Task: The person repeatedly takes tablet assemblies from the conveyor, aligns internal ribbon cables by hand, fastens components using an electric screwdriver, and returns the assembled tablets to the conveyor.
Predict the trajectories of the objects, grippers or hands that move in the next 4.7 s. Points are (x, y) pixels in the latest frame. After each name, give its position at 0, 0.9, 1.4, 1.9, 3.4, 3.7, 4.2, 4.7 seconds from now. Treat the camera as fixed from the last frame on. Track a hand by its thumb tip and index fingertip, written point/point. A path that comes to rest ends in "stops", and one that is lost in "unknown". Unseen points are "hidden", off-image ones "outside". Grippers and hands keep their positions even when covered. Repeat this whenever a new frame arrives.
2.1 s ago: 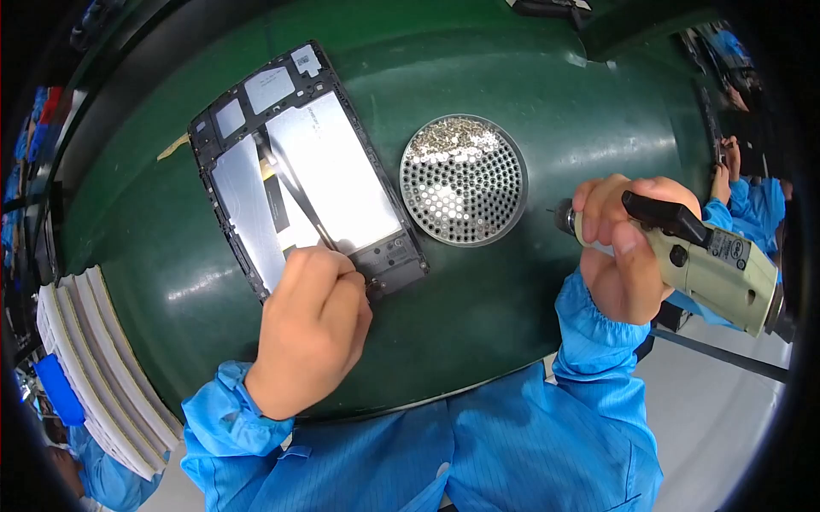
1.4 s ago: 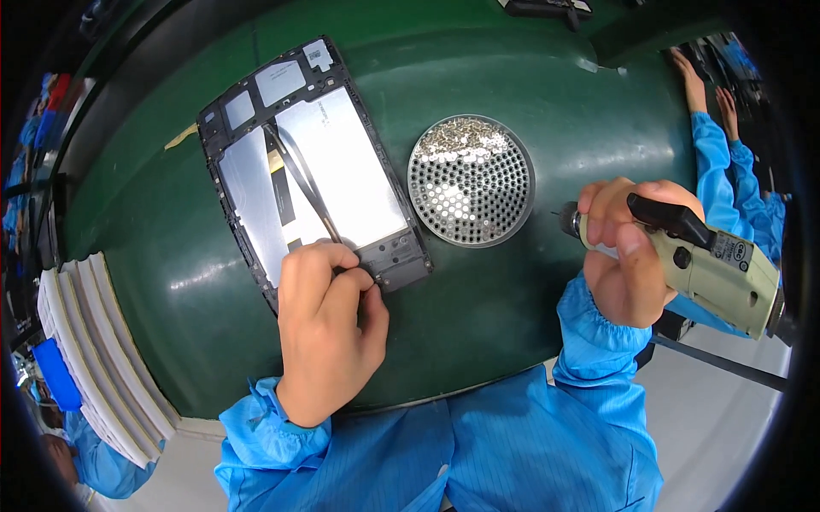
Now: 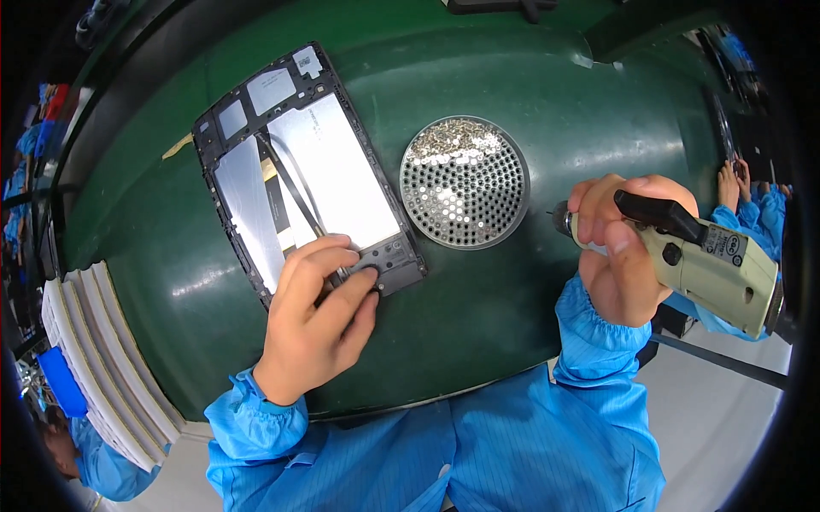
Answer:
pale green electric screwdriver: (689, 256) (679, 254) (690, 253) (673, 245) (682, 221) (684, 230) (688, 237) (683, 246)
black and silver tablet assembly: (307, 179) (308, 182) (303, 181) (204, 38) (134, 96) stops
black and silver tablet assembly: (500, 5) (500, 5) (500, 5) (500, 5) (313, 185) (320, 179) stops
left hand: (360, 297)/(359, 285) (359, 321)/(354, 302) (346, 309)/(338, 275) (223, 89)/(209, 54) (303, 320)/(314, 277) (357, 340)/(366, 322) (389, 316)/(393, 295) (370, 335)/(378, 311)
right hand: (598, 231)/(642, 181) (593, 224)/(631, 178) (593, 215)/(637, 182) (590, 214)/(622, 178) (607, 192)/(630, 158) (611, 203)/(631, 158) (610, 209)/(637, 163) (606, 225)/(635, 165)

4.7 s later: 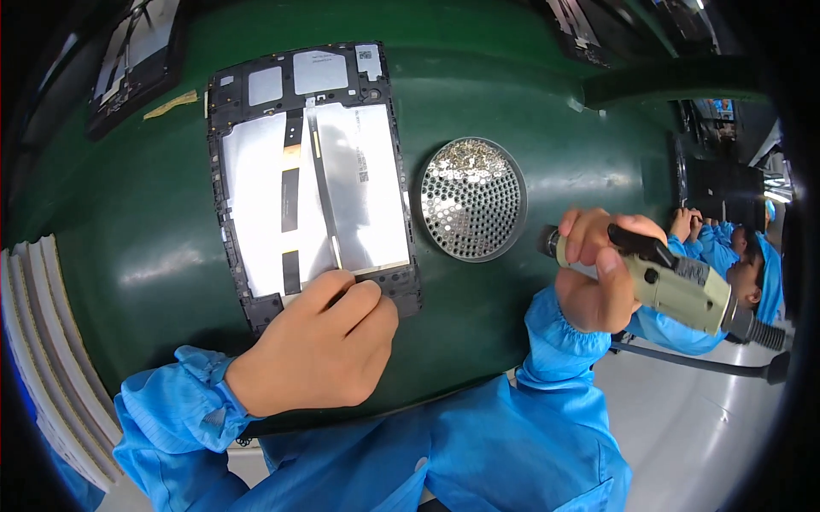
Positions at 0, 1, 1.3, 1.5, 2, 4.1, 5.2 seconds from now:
pale green electric screwdriver: (664, 280) (615, 269) (619, 282) (610, 348) (557, 350) (607, 366) (509, 416)
left hand: (360, 349)/(372, 325) (377, 311)/(397, 289) (378, 312)/(398, 291) (379, 312)/(399, 290) (387, 310)/(401, 289) (367, 318)/(379, 302) (378, 326)/(381, 305)
right hand: (605, 259)/(634, 216) (545, 261)/(563, 203) (552, 277)/(576, 218) (537, 354)/(598, 305) (479, 345)/(525, 308) (538, 362)/(599, 307) (424, 383)/(457, 357)

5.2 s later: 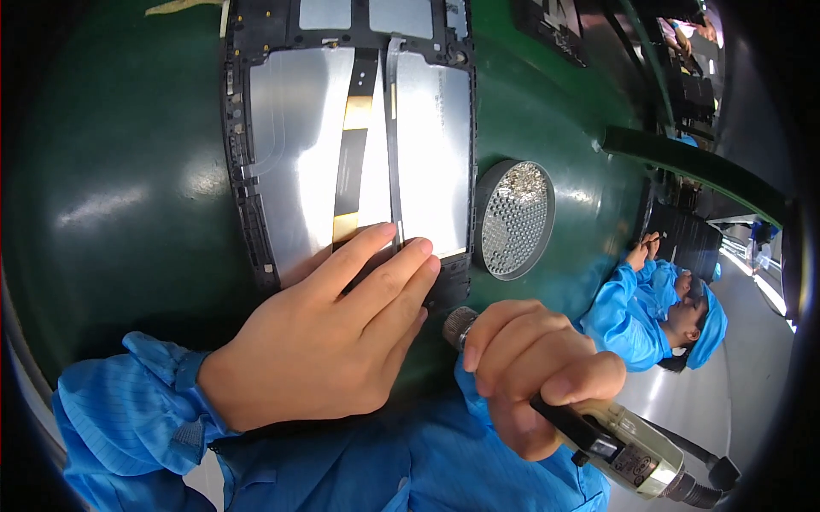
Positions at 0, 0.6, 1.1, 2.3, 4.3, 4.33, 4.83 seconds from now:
pale green electric screwdriver: (596, 430) (658, 314) (654, 304) (647, 307) (639, 274) (640, 275) (644, 284)
black and silver tablet assembly: (352, 143) (356, 141) (347, 133) (306, 49) hidden hidden hidden
black and silver tablet assembly: (553, 23) (553, 23) (553, 23) (553, 23) (350, 166) (352, 167) (343, 159)
left hand: (401, 330)/(407, 308) (401, 322)/(413, 303) (371, 308)/(366, 307) (272, 224)/(294, 142) (365, 339)/(388, 304) (376, 339)/(399, 311) (394, 329)/(411, 317)
right hand: (498, 405)/(559, 388) (634, 301)/(665, 263) (628, 295)/(655, 259) (611, 275)/(640, 258) (611, 243)/(629, 228) (613, 244)/(630, 227) (615, 250)/(630, 231)

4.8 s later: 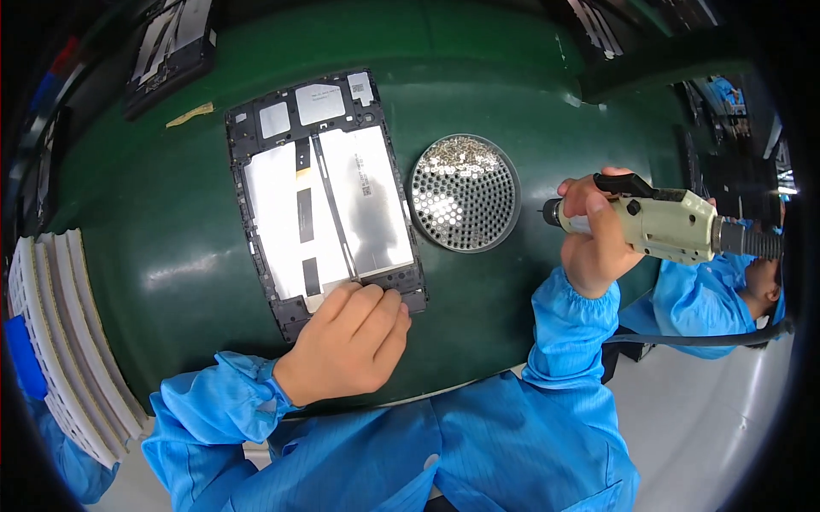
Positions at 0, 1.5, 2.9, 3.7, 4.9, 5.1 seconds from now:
pale green electric screwdriver: (651, 220) (604, 252) (525, 361) (603, 267) (556, 360) (462, 383)
right hand: (598, 195)/(609, 167) (539, 248)/(560, 199) (457, 351)/(475, 313) (538, 260)/(564, 208) (505, 372)/(535, 313) (410, 385)/(440, 338)

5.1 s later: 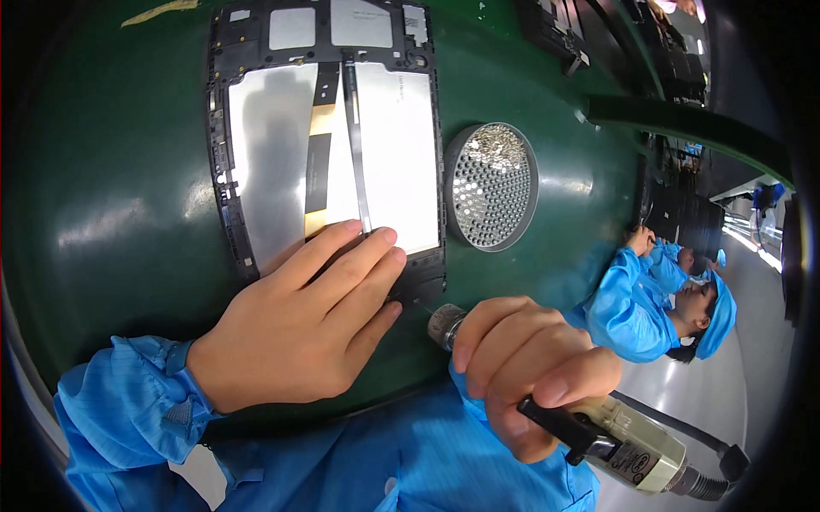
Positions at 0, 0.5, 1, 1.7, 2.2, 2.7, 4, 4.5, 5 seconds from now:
pale green electric screwdriver: (592, 425) (571, 420) (588, 395) (659, 268) (650, 273) (646, 272) (615, 256) (620, 252) (636, 244)
black and silver tablet assembly: (328, 147) (328, 147) (328, 147) (347, 150) (371, 160) (367, 148) hidden hidden hidden
black and silver tablet assembly: (553, 29) (553, 29) (553, 29) (553, 29) (553, 29) (553, 29) outside (524, 4) (332, 200)
left hand: (374, 322)/(386, 296) (379, 325)/(391, 281) (377, 324)/(399, 290) (359, 320)/(381, 300) (363, 318)/(365, 309) (335, 314)/(363, 294) outside (338, 68)/(384, 31) (272, 348)/(292, 307)
right hand: (508, 429)/(561, 385) (469, 405)/(525, 379) (493, 391)/(548, 362) (625, 243)/(647, 212) (615, 248)/(639, 220) (602, 239)/(634, 222) (573, 221)/(602, 211) (577, 219)/(605, 210) (600, 214)/(619, 201)

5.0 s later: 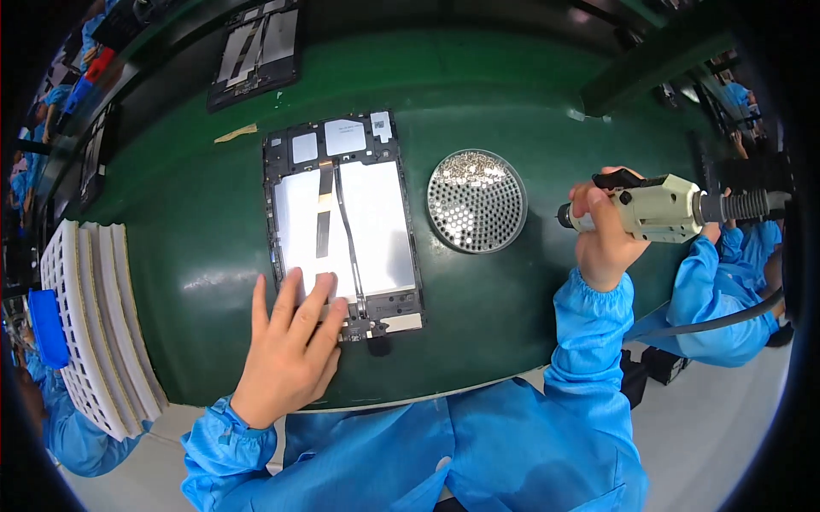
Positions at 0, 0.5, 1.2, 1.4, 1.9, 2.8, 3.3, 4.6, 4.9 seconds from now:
pale green electric screwdriver: (644, 209) (647, 219) (648, 209) (648, 208) (650, 207) (652, 207) (651, 208) (662, 204) (660, 203)
left hand: (324, 339)/(336, 307) (384, 342)/(397, 320) (396, 333)/(403, 318) (397, 335)/(405, 326) (395, 344)/(402, 335) (401, 353)/(400, 335) (394, 350)/(404, 330) (392, 342)/(411, 326) (400, 324)/(430, 306)
right hand: (591, 193)/(608, 172) (598, 201)/(611, 177) (598, 192)/(612, 169) (603, 192)/(610, 164) (600, 192)/(612, 168) (606, 192)/(611, 163) (605, 192)/(611, 164) (631, 195)/(630, 147) (628, 204)/(624, 152)

